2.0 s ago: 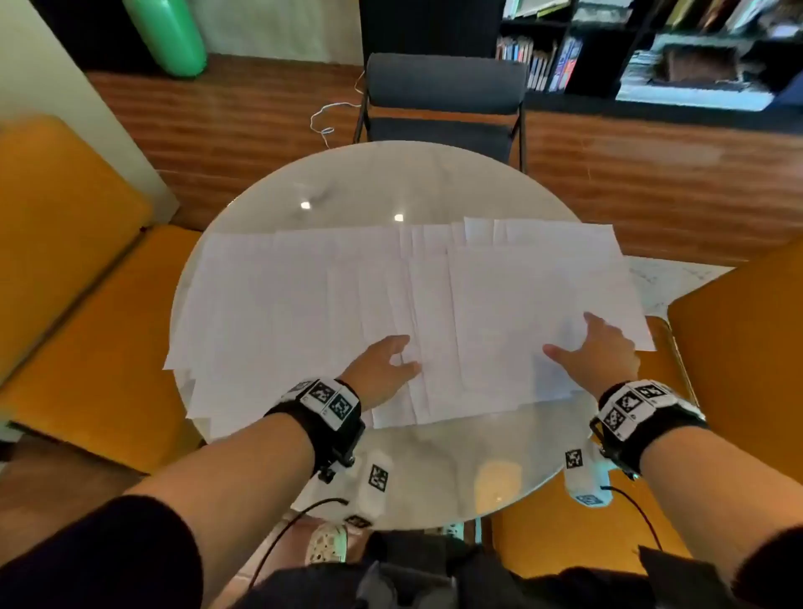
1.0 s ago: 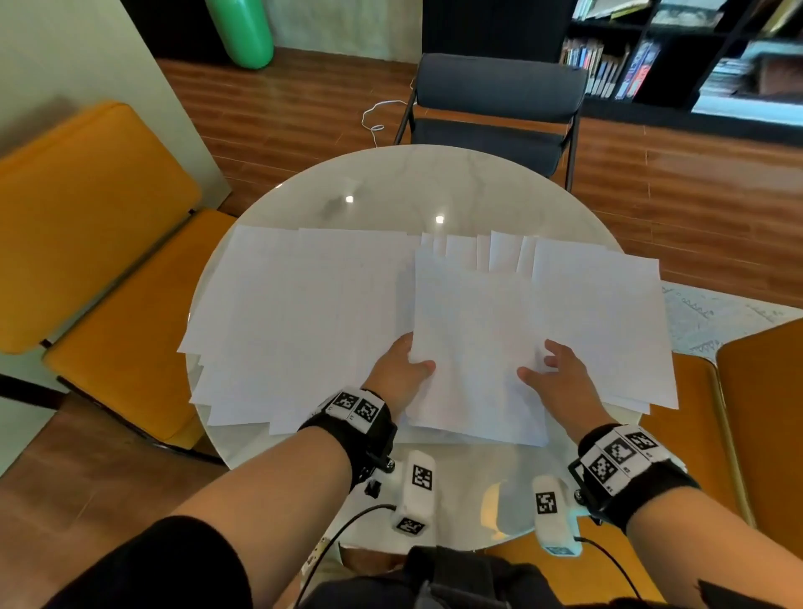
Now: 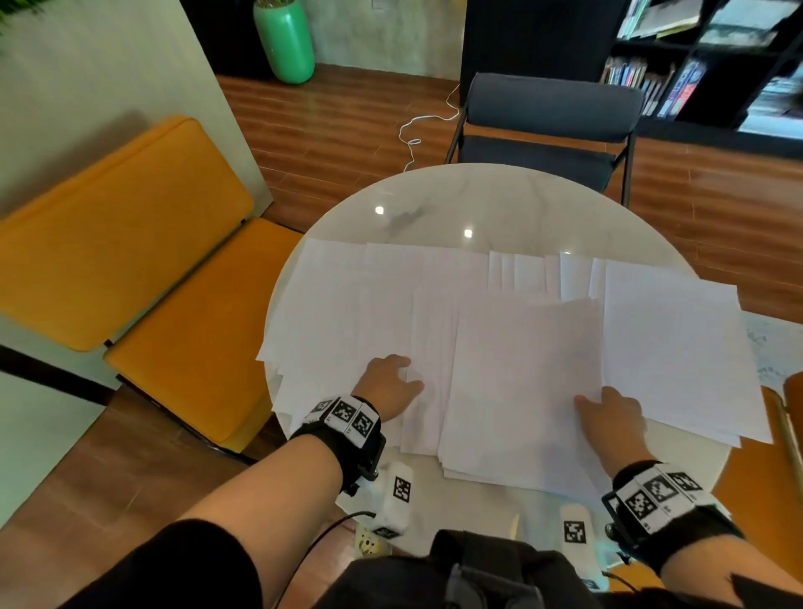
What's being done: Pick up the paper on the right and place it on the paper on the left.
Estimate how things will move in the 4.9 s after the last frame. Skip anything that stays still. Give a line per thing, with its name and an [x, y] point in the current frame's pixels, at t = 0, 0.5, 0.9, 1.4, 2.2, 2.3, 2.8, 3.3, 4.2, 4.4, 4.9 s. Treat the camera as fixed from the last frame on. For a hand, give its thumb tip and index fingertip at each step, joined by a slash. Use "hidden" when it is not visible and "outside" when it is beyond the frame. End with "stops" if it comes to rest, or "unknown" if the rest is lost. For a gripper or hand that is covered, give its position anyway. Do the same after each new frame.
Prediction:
stack of white paper: [524, 387] [468, 388] [468, 392] [475, 381] [409, 376] [397, 377] [357, 376] [356, 372] [417, 343] [464, 367] [474, 375]
left hand: [424, 380]/[410, 360] [422, 398]/[415, 375] [419, 393]/[406, 364] [347, 350]/[320, 330] [327, 354]/[311, 333] [323, 354]/[306, 332] [320, 355]/[301, 333] [322, 360]/[302, 333] [372, 335]/[383, 337] [418, 347]/[416, 342] [433, 366]/[420, 367]
right hand: [581, 399]/[593, 407] [517, 387]/[551, 373] [502, 402]/[516, 384] [513, 377]/[525, 383] [448, 374]/[483, 351] [441, 377]/[469, 362] [400, 363]/[414, 362] [386, 368]/[410, 350] [455, 346]/[466, 329] [507, 349]/[522, 333] [674, 377]/[725, 374]

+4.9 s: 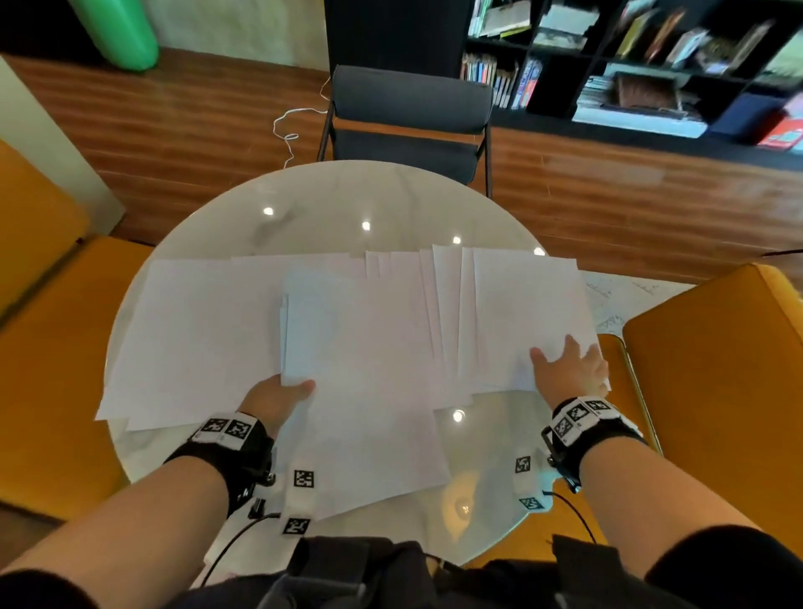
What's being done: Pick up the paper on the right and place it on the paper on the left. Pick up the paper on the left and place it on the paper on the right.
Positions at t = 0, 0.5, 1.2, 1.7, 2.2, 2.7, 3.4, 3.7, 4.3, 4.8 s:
stack of white paper: [361, 383] [363, 389] [352, 389] [342, 397] [335, 410] [349, 403] [265, 398] [263, 402] stops
bunch of white sheets: [527, 320] [522, 322] [499, 322] [491, 318] [441, 296] [367, 356] hidden hidden hidden hidden
bunch of white sheets: hidden hidden hidden hidden hidden [464, 320] [438, 328] [413, 331] stops
left hand: [315, 383]/[304, 385] [320, 381]/[304, 394] [307, 383]/[292, 391] [285, 387]/[276, 395] [280, 376]/[274, 393] [272, 363]/[260, 386] [209, 414]/[206, 403] [207, 419]/[198, 409] stops
right hand: [535, 349]/[573, 338] [546, 361]/[593, 353] [526, 371]/[549, 363] [536, 359]/[548, 361] [473, 353]/[479, 335] [429, 392]/[434, 351] [453, 367]/[489, 346] [433, 363]/[486, 342] [437, 380]/[482, 364] [437, 380]/[476, 363]

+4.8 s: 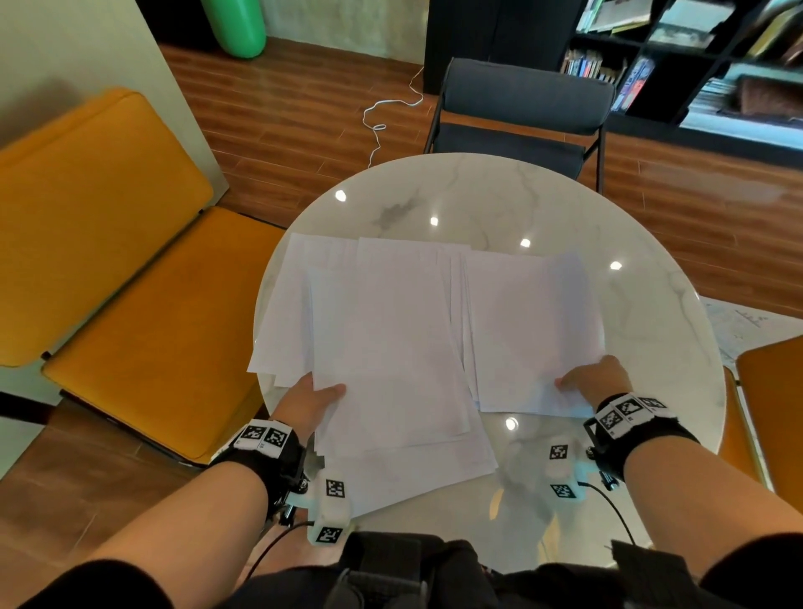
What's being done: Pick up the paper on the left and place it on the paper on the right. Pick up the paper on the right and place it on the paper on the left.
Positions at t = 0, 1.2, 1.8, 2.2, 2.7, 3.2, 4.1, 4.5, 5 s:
stack of white paper: [391, 383] [387, 395] [393, 389] [392, 389] [392, 387] [391, 389] [385, 399] [396, 393] [399, 391]
bunch of white sheets: [532, 333] [512, 274] hidden hidden hidden hidden hidden hidden hidden
bunch of white sheets: hidden [524, 395] [524, 395] [510, 330] [506, 327] [535, 274] [464, 359] [430, 346] hidden
right hand: [559, 383]/[599, 372] [559, 334]/[563, 327] [516, 378]/[529, 384] [524, 389]/[583, 370] [546, 380]/[555, 380] [602, 336]/[606, 325] [529, 406]/[532, 400] [500, 377]/[502, 327] [513, 398]/[515, 352]

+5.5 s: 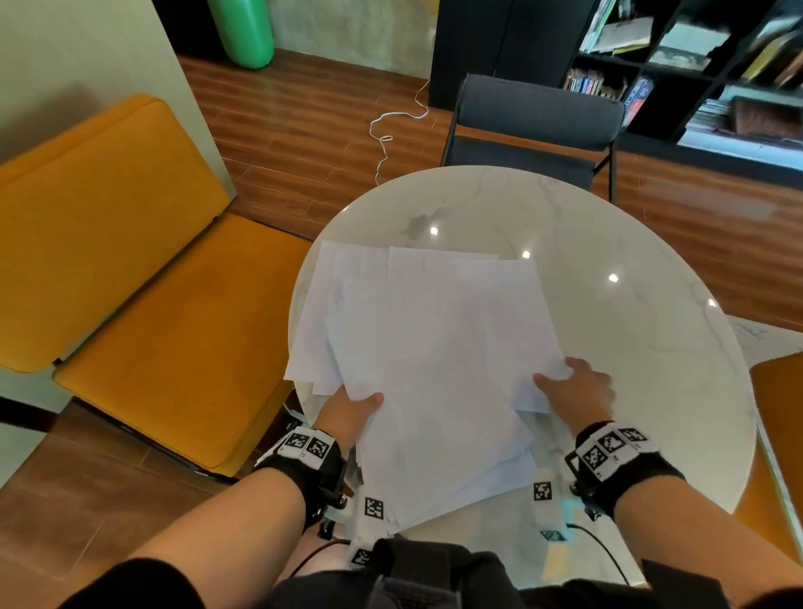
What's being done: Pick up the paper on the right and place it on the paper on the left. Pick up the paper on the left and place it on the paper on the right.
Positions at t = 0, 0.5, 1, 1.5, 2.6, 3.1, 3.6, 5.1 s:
stack of white paper: [429, 399] [424, 394] [428, 396] [435, 396] [457, 401] [455, 381] [482, 401] [480, 398]
bunch of white sheets: [521, 329] [509, 322] [513, 315] [526, 312] [474, 388] hidden hidden hidden
bunch of white sheets: [319, 309] [319, 309] [319, 309] [319, 309] [319, 309] [319, 309] [361, 321] [347, 168]
left hand: [379, 391]/[369, 383] [381, 392]/[370, 385] [383, 393]/[369, 385] [385, 392]/[375, 382] [383, 365]/[375, 373] [400, 378]/[394, 359] [326, 338]/[298, 320] [312, 251]/[302, 254]
right hand: [535, 376]/[566, 363] [504, 356]/[533, 357] [509, 367]/[516, 363] [572, 349]/[569, 348] [532, 418]/[548, 401] [497, 400]/[521, 378] [535, 401]/[535, 401] [521, 400]/[528, 398]

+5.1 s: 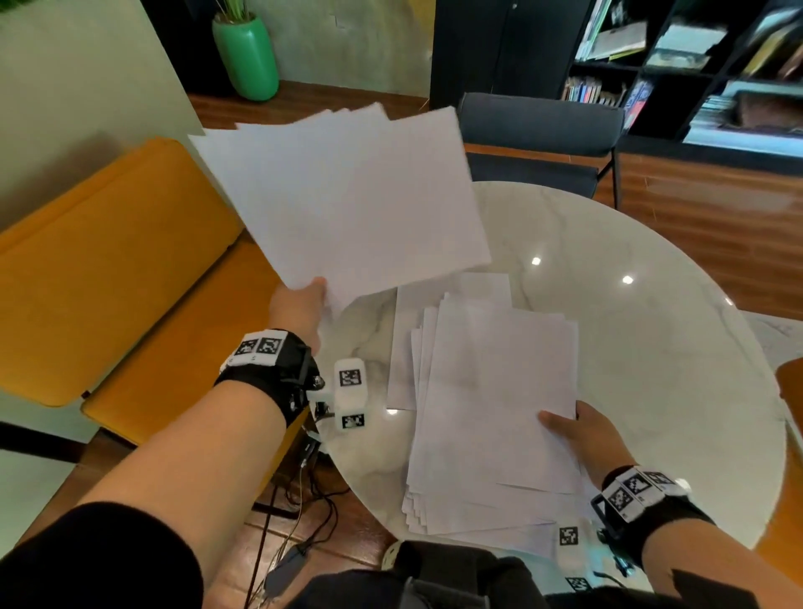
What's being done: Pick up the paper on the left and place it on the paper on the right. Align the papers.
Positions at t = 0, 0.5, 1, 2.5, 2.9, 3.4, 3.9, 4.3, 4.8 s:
stack of white paper: [496, 414] [498, 424] [510, 417] [499, 450] [511, 417] [557, 395] [581, 296] [598, 265] [586, 284]
bunch of white sheets: [351, 201] [496, 398] [524, 391] hidden hidden hidden hidden hidden hidden
white paper sheet: [433, 301] [433, 301] [433, 301] [527, 355] [521, 411] hidden hidden hidden hidden
left hand: [321, 279]/[313, 282] [445, 428]/[436, 415] [471, 395]/[454, 395] [434, 360]/[442, 343] [449, 401]/[444, 376] [517, 372]/[494, 375] [508, 313]/[504, 289] [529, 278]/[501, 238] [517, 260]/[505, 220]
right hand: [537, 415]/[543, 412] [576, 377]/[548, 400] [548, 413]/[548, 409] [610, 382]/[559, 401] [557, 423]/[554, 407] [608, 425]/[582, 407] [610, 334]/[620, 318] [647, 292]/[674, 268] [642, 290]/[671, 258]

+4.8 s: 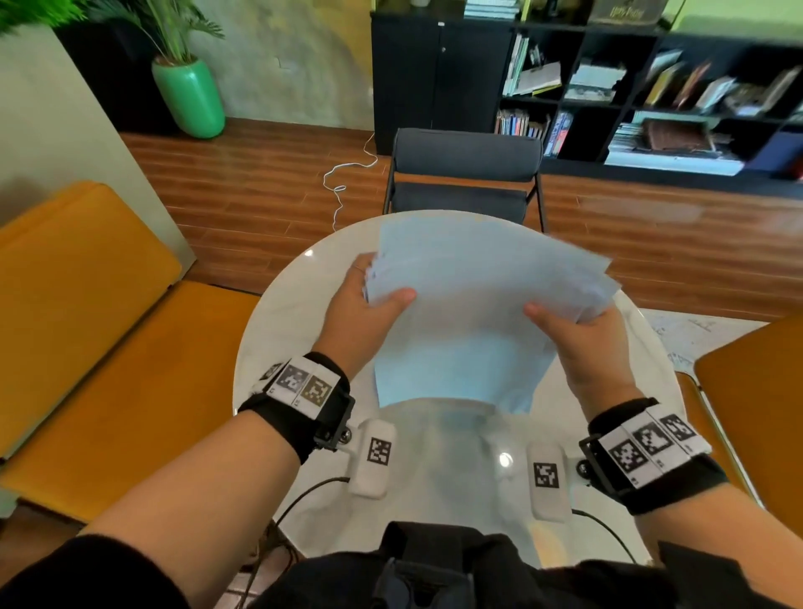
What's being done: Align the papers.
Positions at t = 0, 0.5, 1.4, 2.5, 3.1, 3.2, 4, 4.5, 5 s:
stack of white paper: [477, 308] [467, 337] [470, 334] [425, 338] [425, 337] [423, 335] [431, 347] [461, 303] [458, 330]
left hand: [412, 289]/[398, 254] [416, 284]/[426, 235] [407, 289]/[392, 240] [405, 392]/[395, 363] [400, 347]/[368, 339] [398, 344]/[364, 337] [393, 344]/[369, 353] [409, 304]/[405, 301] [412, 305]/[403, 283]
right hand: [527, 308]/[546, 279] [536, 303]/[533, 267] [532, 302]/[565, 249] [468, 392]/[472, 379] [467, 340]/[490, 332] [467, 331]/[489, 318] [470, 354]/[471, 338] [491, 311]/[495, 292] [507, 303]/[519, 280]

